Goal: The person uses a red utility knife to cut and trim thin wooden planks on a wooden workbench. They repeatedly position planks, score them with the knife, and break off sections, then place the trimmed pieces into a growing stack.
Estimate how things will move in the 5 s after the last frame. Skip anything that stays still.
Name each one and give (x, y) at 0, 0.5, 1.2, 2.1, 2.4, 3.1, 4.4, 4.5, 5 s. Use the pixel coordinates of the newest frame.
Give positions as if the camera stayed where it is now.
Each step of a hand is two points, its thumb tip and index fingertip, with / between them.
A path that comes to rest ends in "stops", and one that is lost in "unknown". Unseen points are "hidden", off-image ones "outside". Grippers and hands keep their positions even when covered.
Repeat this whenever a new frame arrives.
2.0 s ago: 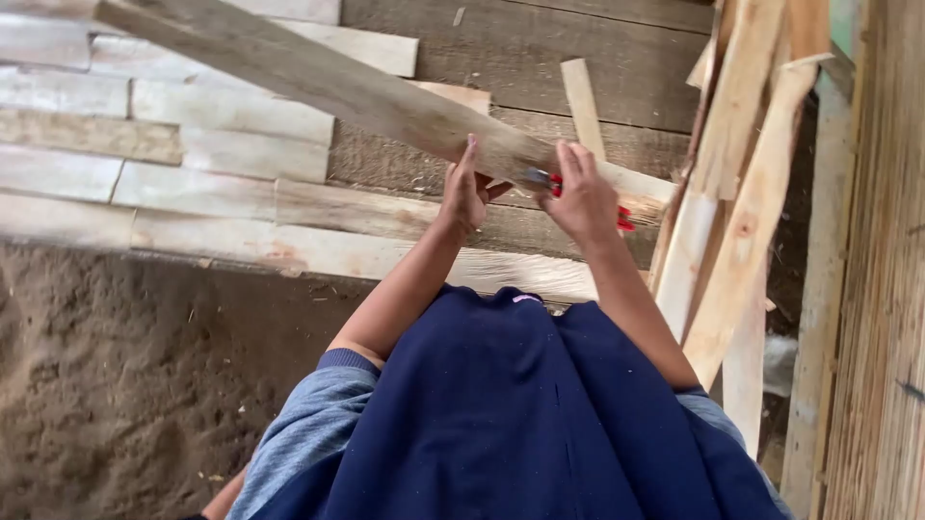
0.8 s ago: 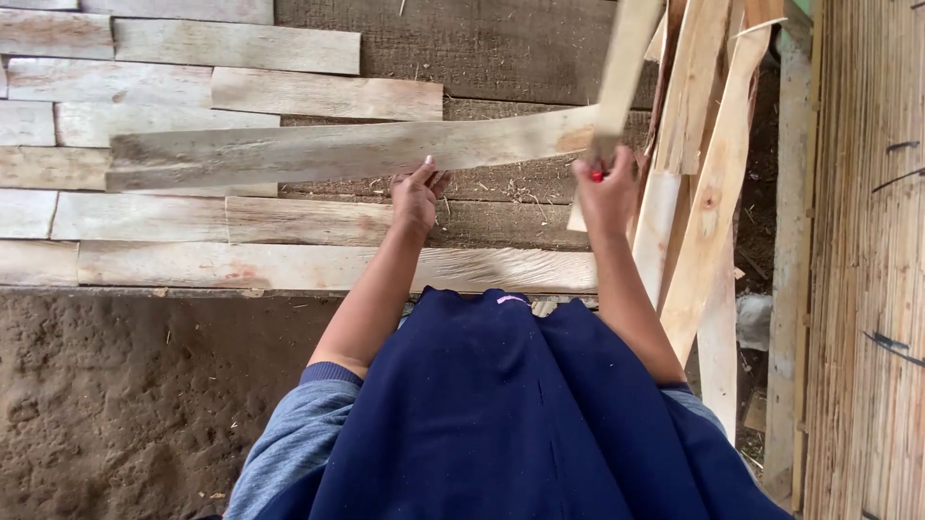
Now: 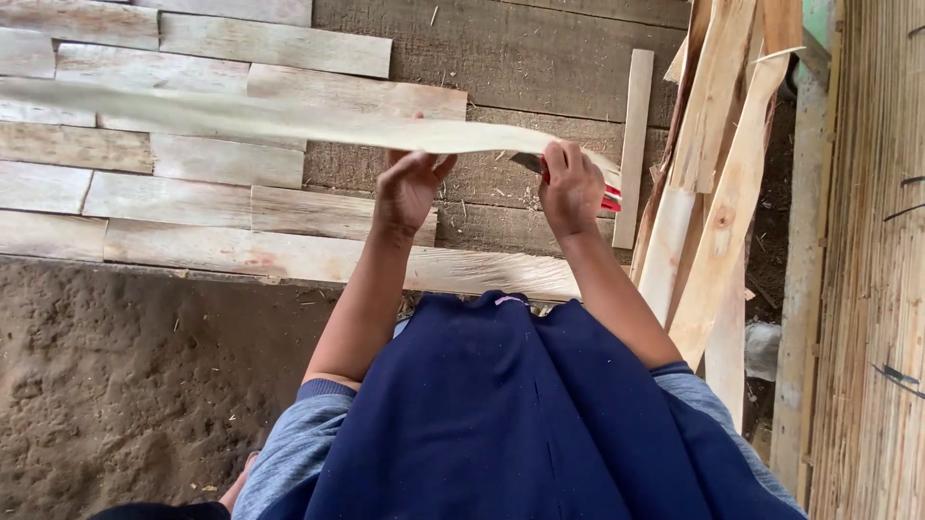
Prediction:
red utility knife: (578, 185) (519, 142) (468, 168) (526, 152) (528, 154) (508, 150) (507, 153) (504, 148) (541, 152)
long thin pale plank with a brown patch: (347, 127) (314, 162) (303, 191) (305, 178) (310, 170) (306, 159) (293, 154) (288, 143) (369, 139)
left hand: (427, 157)/(406, 114) (416, 161)/(406, 144) (417, 204)/(409, 190) (421, 208)/(409, 195) (444, 211)/(430, 190) (417, 191)/(402, 178) (409, 186)/(402, 179) (407, 184)/(395, 177) (415, 151)/(390, 114)
right hand: (549, 164)/(547, 154) (509, 135)/(516, 134) (465, 161)/(467, 164) (520, 147)/(525, 147) (523, 153)/(530, 152) (501, 140)/(509, 144) (505, 151)/(512, 151) (500, 148)/(506, 148) (542, 132)/(535, 129)

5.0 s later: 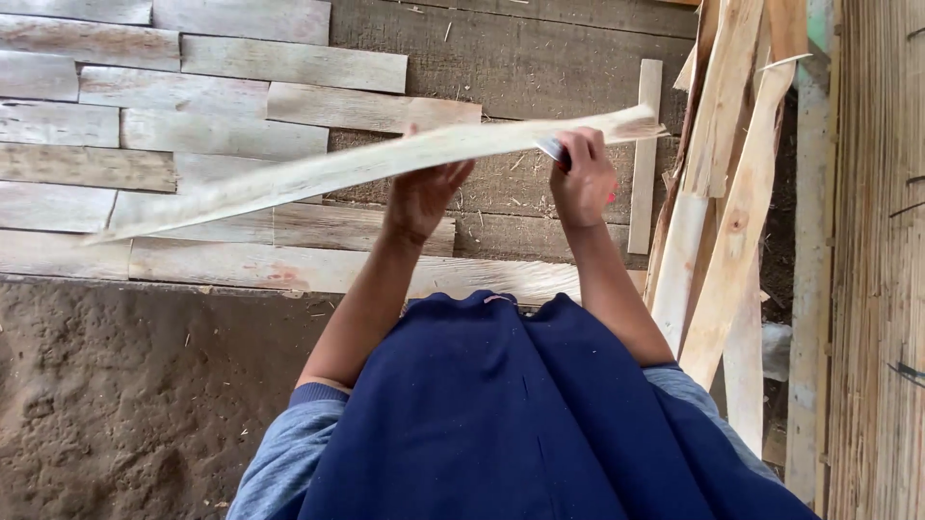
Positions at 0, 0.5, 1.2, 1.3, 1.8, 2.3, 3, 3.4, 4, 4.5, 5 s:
red utility knife: (564, 163) (597, 213) (635, 225) (638, 228) (579, 245) (644, 230) (623, 220) (636, 204) (553, 230) (546, 229) (543, 227)
long thin pale plank with a brown patch: (397, 156) (468, 139) (570, 164) (565, 166) (517, 108) (504, 95) (405, 177) (409, 173) (417, 169) stops
narrow wooden straightedge stick: (645, 156) (645, 156) (645, 156) (645, 156) (645, 156) (645, 156) (648, 149) (652, 149) (555, 155) (542, 155) (538, 154)
left hand: (444, 166)/(415, 131) (462, 135)/(473, 124) (462, 154)/(461, 152) (462, 144)/(464, 142) (490, 132)/(483, 107) (537, 33)/outside (469, 154)/(470, 148) (463, 157)/(470, 147) (519, 192)/(525, 158) (537, 194)/(540, 160) (534, 196)/(538, 160)
right hand: (565, 145)/(558, 142) (614, 173)/(620, 178) (658, 185)/(655, 190) (660, 188)/(657, 190) (590, 201)/(579, 194) (627, 189)/(632, 189) (618, 221)/(632, 215) (628, 210)/(651, 198) (547, 232)/(563, 198) (535, 234)/(549, 199) (530, 234)/(552, 198)

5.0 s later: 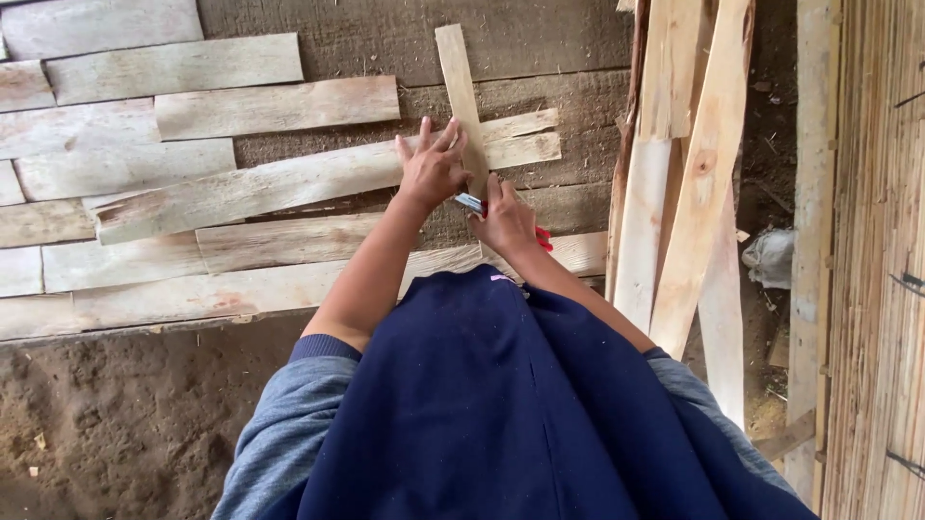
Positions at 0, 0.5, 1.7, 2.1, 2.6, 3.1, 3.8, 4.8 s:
red utility knife: (484, 211) (482, 212) (523, 156) (485, 156) (489, 181) (489, 194) (496, 192) (497, 207)
left hand: (471, 178)/(469, 135) (468, 185)/(464, 136) (470, 192)/(466, 136) (467, 192)/(464, 136) (467, 195)/(464, 138) (463, 191)/(464, 139) (468, 198)/(463, 135) (467, 200)/(464, 137)
right hand: (471, 222)/(490, 177) (468, 219)/(487, 175) (505, 156)/(517, 141) (471, 161)/(488, 150) (466, 157)/(480, 144) (467, 166)/(478, 156) (482, 185)/(498, 183) (472, 162)/(482, 159)

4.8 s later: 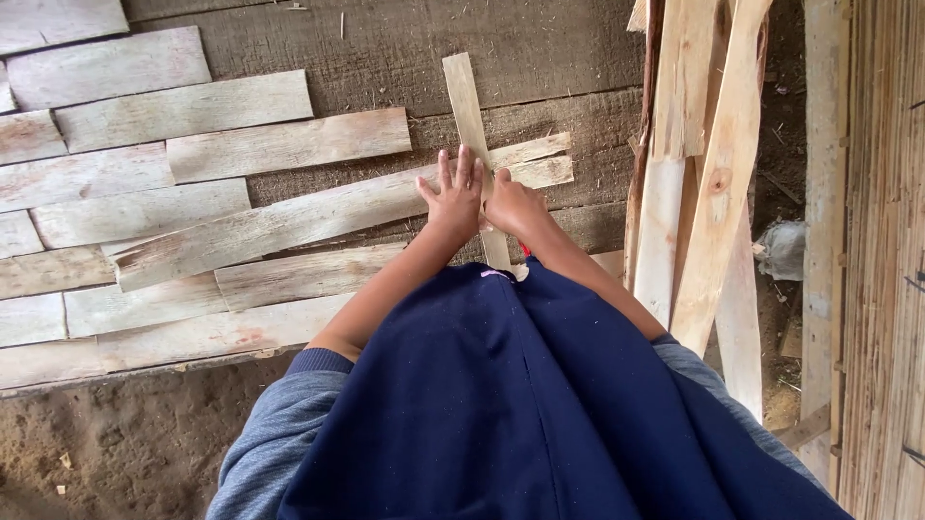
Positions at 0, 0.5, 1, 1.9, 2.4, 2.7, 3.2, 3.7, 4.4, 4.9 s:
red utility knife: (517, 238) (529, 266) (512, 214) (520, 259) (517, 223) (516, 232) (520, 257) (523, 266) (562, 202) (572, 231)
right hand: (491, 196)/(500, 190) (504, 235)/(512, 222) (489, 177)/(500, 166) (501, 229)/(509, 219) (492, 180)/(503, 167) (491, 188)/(499, 175) (497, 217)/(503, 205) (502, 229)/(508, 217) (560, 187)/(574, 177) (540, 144)/(547, 144)

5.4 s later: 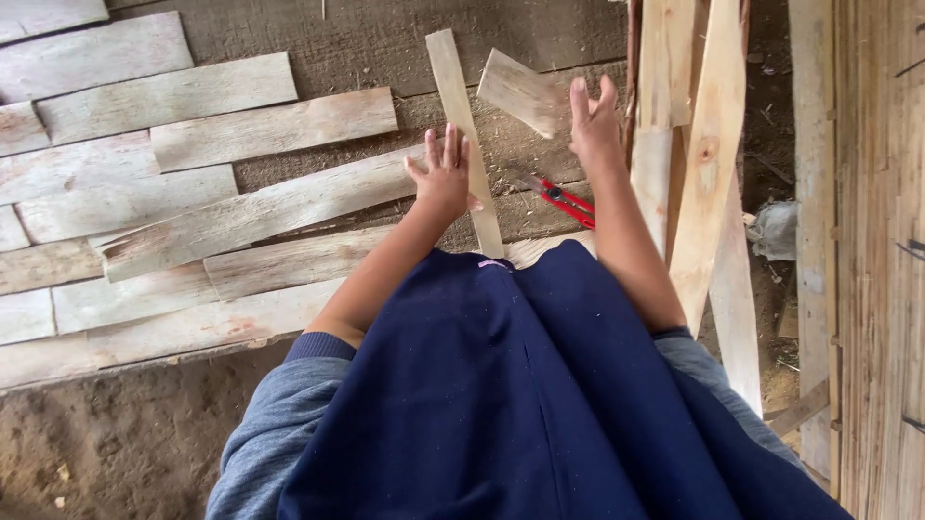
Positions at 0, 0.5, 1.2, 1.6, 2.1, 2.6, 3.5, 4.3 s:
red utility knife: (565, 201) (540, 172) (515, 233) (500, 169) (520, 240) (536, 182) (538, 223) (527, 229)
long thin pale plank with a brown patch: (292, 205) (292, 205) (292, 205) (292, 205) (292, 205) (284, 233) (391, 127) (492, 188)
narrow wooden straightedge stick: (465, 143) (465, 143) (465, 143) (465, 143) (465, 143) (515, 112) (516, 100) (516, 100)
left hand: (486, 207)/(466, 140) (482, 207)/(467, 142) (476, 204)/(466, 142) (478, 207)/(465, 142) (475, 205)/(464, 142) (412, 200)/(418, 141) (432, 143)/(410, 138) (431, 149)/(429, 150)
right hand: (568, 92)/(595, 86) (531, 179)/(539, 168) (487, 196)/(493, 184) (482, 154)/(491, 135) (490, 217)/(505, 205) (516, 190)/(537, 172) (531, 182)/(544, 176) (529, 158)/(544, 160)

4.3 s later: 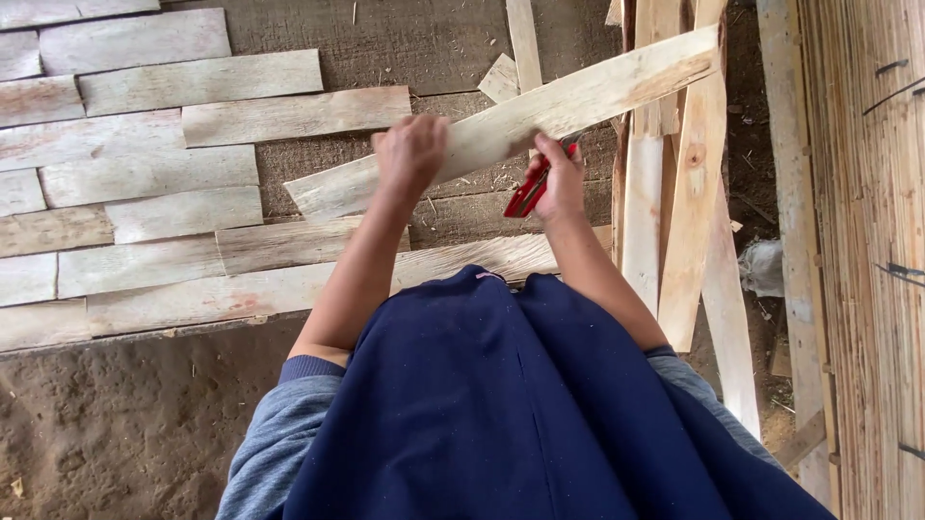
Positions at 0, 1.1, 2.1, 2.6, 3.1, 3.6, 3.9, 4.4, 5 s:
red utility knife: (533, 183) (580, 158) (523, 203) (520, 196) (526, 197) (527, 196) (529, 197) (529, 196) (554, 159)
long thin pale plank with a brown patch: (506, 127) (412, 149) (429, 153) stops
narrow wooden straightedge stick: (526, 61) (576, 108) (501, 120) (514, 114) (516, 115) (516, 115) (516, 116) stops
short split wood offcut: (504, 82) (602, 93) (596, 77) stops
left hand: (444, 127)/(442, 131) (417, 116)/(406, 134) (468, 146)/(468, 132) (501, 164)/(506, 132) (507, 168)/(514, 131) (511, 170)/(516, 129) (513, 170)/(516, 130) (515, 173)/(519, 130) (521, 187)/(518, 130)
right hand: (535, 136)/(548, 141) (562, 164)/(570, 162) (506, 203)/(520, 176) (509, 198)/(529, 170) (512, 196)/(530, 168) (514, 196)/(531, 167) (514, 196)/(531, 167) (516, 198)/(530, 170) (543, 175)/(550, 161)

